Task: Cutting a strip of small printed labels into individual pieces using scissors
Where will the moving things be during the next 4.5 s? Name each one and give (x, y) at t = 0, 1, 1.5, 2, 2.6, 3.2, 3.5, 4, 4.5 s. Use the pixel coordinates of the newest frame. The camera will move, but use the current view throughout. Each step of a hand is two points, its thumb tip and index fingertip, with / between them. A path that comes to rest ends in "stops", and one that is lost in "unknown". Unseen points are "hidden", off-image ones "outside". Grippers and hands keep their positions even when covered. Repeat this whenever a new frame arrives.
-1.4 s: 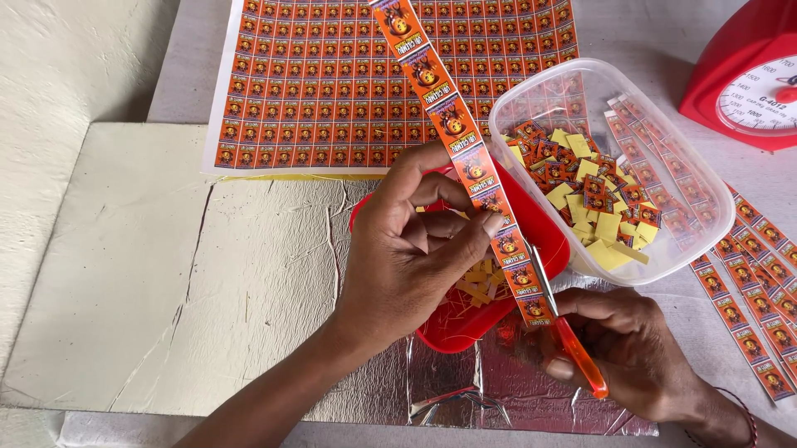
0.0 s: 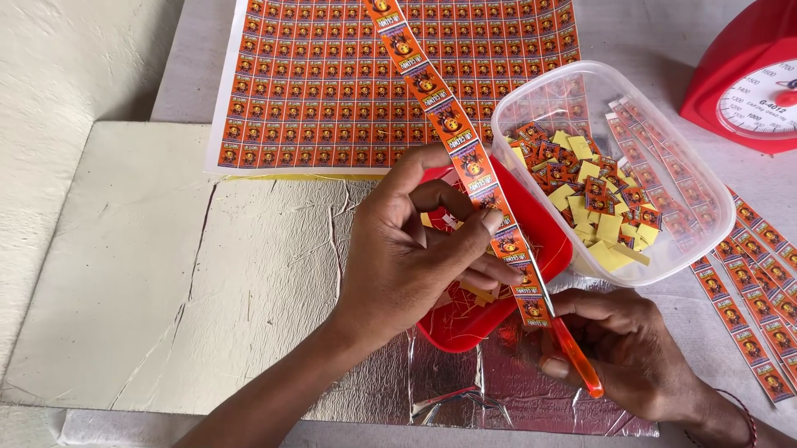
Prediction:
long strip of orange printed labels: (471, 163) (495, 173) (502, 186) (483, 179) (489, 176) (471, 169) (456, 158) (460, 159) (491, 170)
left hand: (497, 221)/(471, 173) (524, 260)/(506, 211) (529, 260)/(508, 203) (512, 233)/(478, 199) (511, 235)/(479, 196) (502, 226)/(465, 191) (488, 215)/(454, 179) (494, 216)/(462, 187) (513, 239)/(495, 197)
right hand: (542, 367)/(524, 333) (547, 366)/(528, 321) (544, 368)/(526, 321) (536, 368)/(515, 314) (527, 363)/(511, 314) (534, 356)/(517, 309) (546, 361)/(529, 314) (552, 371)/(528, 328) (541, 365)/(530, 303)

